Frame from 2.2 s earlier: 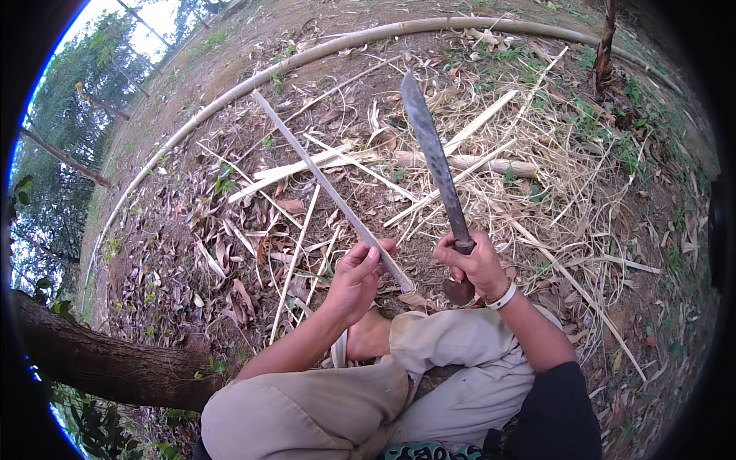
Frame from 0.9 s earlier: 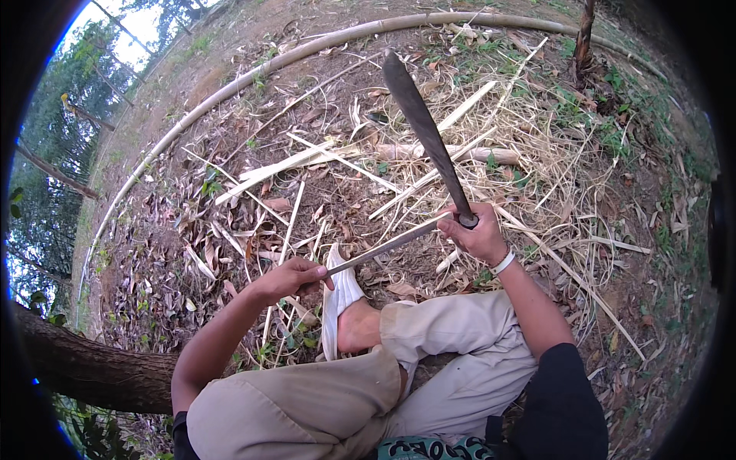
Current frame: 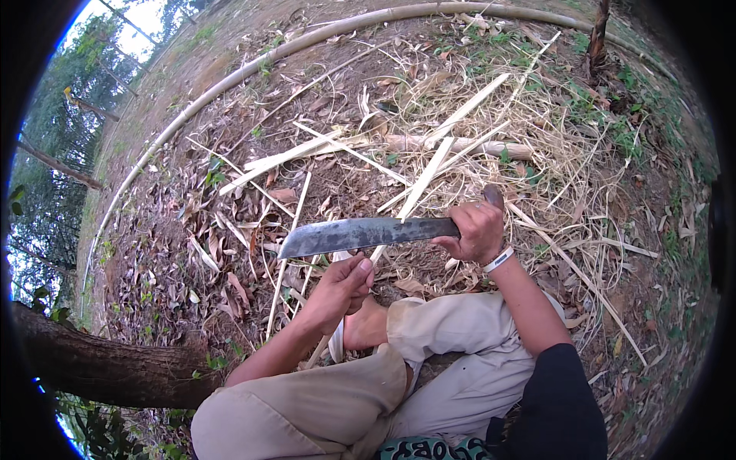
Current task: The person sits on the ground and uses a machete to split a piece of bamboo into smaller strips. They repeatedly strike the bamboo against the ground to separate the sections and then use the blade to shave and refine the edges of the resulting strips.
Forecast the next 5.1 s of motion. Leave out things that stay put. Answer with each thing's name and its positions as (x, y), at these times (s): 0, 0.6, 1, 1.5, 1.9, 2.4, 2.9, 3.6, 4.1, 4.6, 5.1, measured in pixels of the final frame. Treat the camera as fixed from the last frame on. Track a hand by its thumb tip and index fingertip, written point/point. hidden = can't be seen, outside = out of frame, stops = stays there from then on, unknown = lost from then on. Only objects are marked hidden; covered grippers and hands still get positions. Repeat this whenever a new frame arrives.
machete: (389, 231) (479, 152) (374, 199) (438, 155) (384, 186) (389, 214) (509, 136) (334, 268) (358, 255) (403, 224) (498, 142)
flat bamboo strip: (381, 250) (297, 265) (347, 229) (337, 264) (355, 233) (370, 252) (307, 277) (383, 229) (386, 222) (359, 240) (275, 193)
left hand: (368, 261)/(367, 283) (273, 297)/(270, 319) (340, 237)/(353, 246) (321, 292)/(324, 308) (344, 247)/(362, 251) (357, 280)/(346, 286) (281, 314)/(276, 323) (362, 252)/(369, 265) (362, 248)/(375, 257) (352, 243)/(360, 252) (277, 211)/(285, 205)
right hand: (430, 239)/(459, 223) (506, 181)/(522, 197) (427, 229)/(447, 229) (474, 187)/(493, 202) (433, 217)/(456, 222) (423, 229)/(453, 223) (529, 172)/(538, 195) (390, 278)/(419, 263) (412, 264)/(440, 243) (441, 231)/(465, 221) (513, 170)/(510, 202)

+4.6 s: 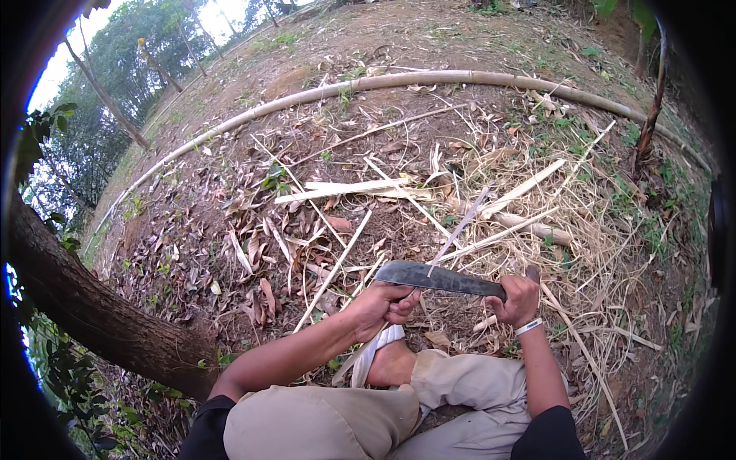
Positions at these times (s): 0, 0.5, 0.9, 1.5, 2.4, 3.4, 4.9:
machete: (451, 282) (547, 227) (488, 208) (465, 249) (432, 260) (424, 284) (425, 270)
flat bamboo strip: (416, 287) (349, 222) (330, 233) (309, 242) (349, 246) (370, 275) (380, 271)
left hand: (409, 288)/(414, 298) (347, 240)/(354, 236) (370, 227)/(369, 214) (321, 243)/(314, 226) (327, 242)/(325, 237) (358, 277)/(353, 269) (354, 271)/(351, 262)
right hand: (483, 296)/(503, 291) (554, 254)/(544, 282) (508, 255)/(494, 289) (480, 285)/(478, 313) (458, 304)/(461, 314) (447, 310)/(453, 321) (462, 308)/(466, 325)

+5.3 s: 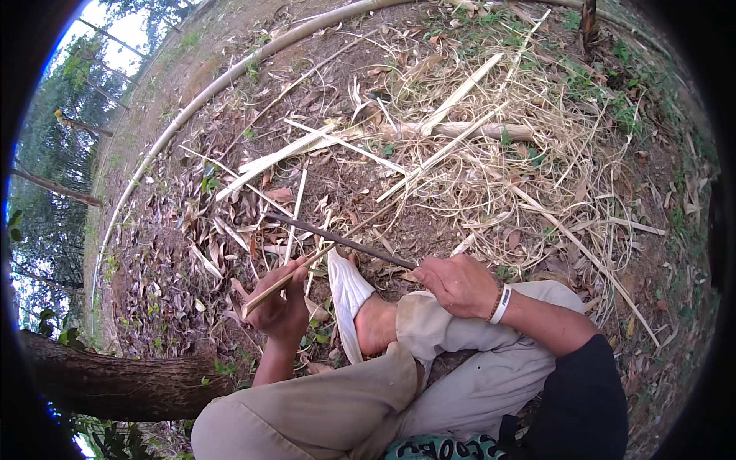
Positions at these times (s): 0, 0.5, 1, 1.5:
machete: (351, 244) (386, 227) (378, 232) (395, 230)
flat bamboo strip: (324, 251) (310, 261) (307, 251) (319, 245)
left hand: (301, 268)/(293, 263) (310, 262)/(305, 257) (299, 255)/(291, 250) (282, 260)/(274, 253)
right hand: (419, 273)/(434, 281) (423, 252)/(436, 259) (426, 252)/(438, 259) (434, 247)/(446, 255)

